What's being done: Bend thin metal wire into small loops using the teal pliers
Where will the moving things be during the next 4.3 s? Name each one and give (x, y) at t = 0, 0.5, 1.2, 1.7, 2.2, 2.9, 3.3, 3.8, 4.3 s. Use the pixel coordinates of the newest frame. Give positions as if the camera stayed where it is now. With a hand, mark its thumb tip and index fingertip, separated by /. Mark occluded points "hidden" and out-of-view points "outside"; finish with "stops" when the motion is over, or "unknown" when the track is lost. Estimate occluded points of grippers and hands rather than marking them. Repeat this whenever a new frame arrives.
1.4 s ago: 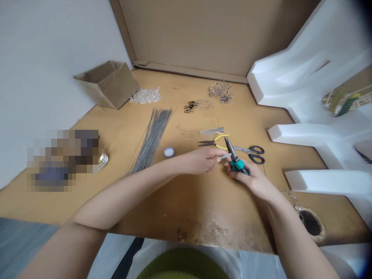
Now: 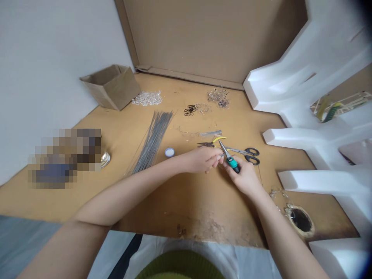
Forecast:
teal-handled pliers: (230, 160) (233, 162) (232, 161) (237, 163) (235, 163) (235, 159) (237, 162) (236, 162) (234, 163)
left hand: (221, 157)/(221, 165) (223, 161)/(224, 168) (222, 161)/(224, 168) (226, 164)/(231, 170) (224, 163)/(229, 170) (225, 161)/(229, 167) (228, 163)/(228, 169) (226, 162)/(229, 169) (223, 161)/(227, 167)
right hand: (225, 164)/(226, 167) (225, 164)/(225, 165) (224, 163)/(225, 166) (231, 170)/(226, 166) (230, 170)/(227, 168) (229, 160)/(235, 160) (231, 170)/(231, 172) (233, 171)/(229, 171) (229, 169)/(227, 170)

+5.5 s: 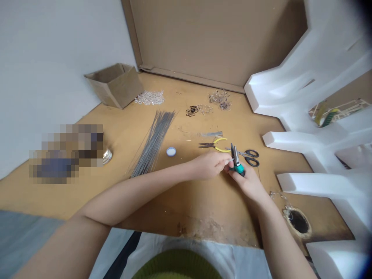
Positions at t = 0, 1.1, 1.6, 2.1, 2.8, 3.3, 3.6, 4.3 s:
teal-handled pliers: (237, 164) (235, 165) (254, 160) (254, 159) (260, 159) (262, 159) (275, 159) (285, 160)
short silver wire bundle: (229, 160) (227, 162) (223, 162) (221, 162) (224, 157) (219, 153) (236, 137) (242, 138)
left hand: (226, 163)/(231, 169) (224, 162)/(228, 168) (231, 162)/(233, 170) (231, 157)/(233, 162) (226, 160)/(224, 164) (223, 155)/(223, 157) (236, 140)/(233, 143) (255, 137)/(250, 136)
right hand: (230, 172)/(228, 170) (231, 167)/(232, 169) (240, 162)/(238, 165) (241, 164)/(238, 160) (248, 162)/(245, 157) (250, 161)/(246, 156) (262, 159)/(259, 154) (270, 159)/(266, 153)

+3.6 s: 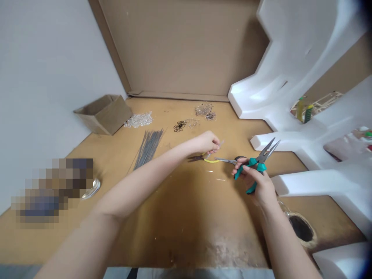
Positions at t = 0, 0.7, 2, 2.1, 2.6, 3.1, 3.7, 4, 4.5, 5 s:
teal-handled pliers: (256, 164) (266, 164) (259, 165) (259, 164) (260, 165) (251, 165) (228, 173) (222, 171) stops
short silver wire bundle: (219, 146) (229, 145) stops
short silver wire bundle: hidden hidden (201, 142) (203, 139) (215, 159) (213, 161) (209, 167) (207, 169) (207, 173) (207, 174)
left hand: (219, 149)/(216, 153) (241, 143)/(237, 142) (198, 145)/(199, 145) (199, 142)/(201, 142) (219, 162)/(217, 162) (217, 166)/(215, 164) (209, 173)/(214, 168) (201, 175)/(214, 166) (200, 180)/(215, 170) (199, 180)/(215, 169)
right hand: (244, 165)/(241, 161) (252, 165)/(247, 159) (246, 165)/(243, 160) (246, 165)/(244, 161) (248, 165)/(245, 160) (240, 167)/(237, 163) (227, 184)/(218, 181) (223, 183)/(213, 181) (222, 183)/(215, 182) (222, 181)/(217, 182)

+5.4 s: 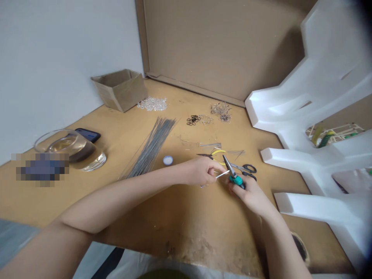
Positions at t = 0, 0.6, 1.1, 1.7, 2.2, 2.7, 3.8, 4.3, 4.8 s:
teal-handled pliers: (234, 177) (230, 174) (231, 174) (227, 189) (229, 191) (229, 190) (229, 187) (231, 185) (255, 174)
short silver wire bundle: (220, 176) (218, 171) (221, 171) (223, 142) (241, 147) (240, 149) hidden hidden hidden
short silver wire bundle: hidden hidden hidden hidden hidden hidden (215, 143) (215, 139) (217, 163)
left hand: (211, 181)/(227, 174) (209, 174)/(223, 172) (218, 174)/(216, 177) (224, 147)/(221, 148) (238, 149)/(239, 149) (237, 151)/(238, 150) (210, 144)/(210, 144) (212, 140)/(213, 141) (219, 169)/(216, 168)
right hand: (232, 185)/(230, 187) (224, 176)/(227, 183) (227, 176)/(229, 178) (221, 193)/(226, 198) (227, 194)/(231, 197) (227, 193)/(231, 196) (226, 189)/(230, 194) (226, 187)/(231, 193) (244, 174)/(246, 183)

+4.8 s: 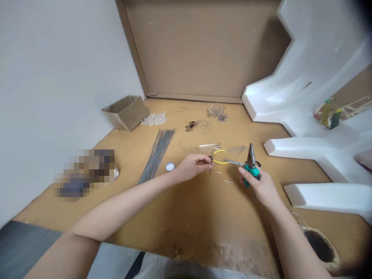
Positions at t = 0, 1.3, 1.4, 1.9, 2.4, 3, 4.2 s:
teal-handled pliers: (251, 167) (233, 177) (231, 180) (230, 183) (230, 185) (230, 183) (225, 179)
short silver wire bundle: (212, 162) (211, 174) (212, 176) (213, 184) (213, 186) (214, 186) (210, 177)
left hand: (213, 167)/(212, 167) (211, 182)/(213, 179) (211, 185)/(215, 179) (209, 193)/(218, 188) (208, 196)/(218, 191) (208, 197)/(217, 192) (199, 186)/(209, 184)
right hand: (240, 169)/(244, 179) (226, 184)/(224, 181) (226, 188)/(222, 186) (226, 193)/(219, 188) (228, 193)/(221, 192) (229, 194)/(224, 193) (220, 181)/(222, 184)

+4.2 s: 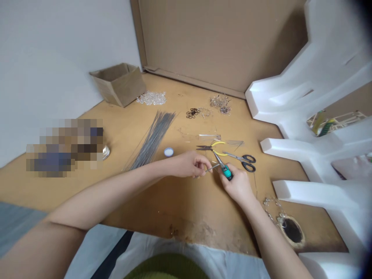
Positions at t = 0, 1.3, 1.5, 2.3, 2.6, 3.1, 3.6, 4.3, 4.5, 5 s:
teal-handled pliers: (225, 170) (226, 169) (242, 162) (289, 163) (285, 164) (276, 163) (277, 163) (294, 165) stops
short silver wire bundle: (213, 167) (213, 168) (214, 172) (238, 137) hidden hidden hidden hidden hidden hidden
thin wire piece: hidden hidden hidden hidden hidden hidden (206, 159) (238, 137) (239, 134) (238, 139)
left hand: (202, 174)/(211, 173) (205, 177)/(211, 177) (209, 182)/(211, 180) (234, 139)/(236, 139) (222, 132)/(222, 132) (210, 152)/(208, 155) (203, 163)/(201, 162) (228, 140)/(231, 140) (234, 136)/(236, 136) (234, 139)/(235, 139)
right hand: (220, 171)/(221, 174) (222, 170)/(222, 171) (237, 165)/(238, 161) (280, 161)/(274, 159) (277, 160)/(272, 159) (268, 160)/(264, 159) (268, 160)/(264, 161) (288, 159)/(284, 160) (287, 159)/(282, 159) (285, 161)/(280, 159)

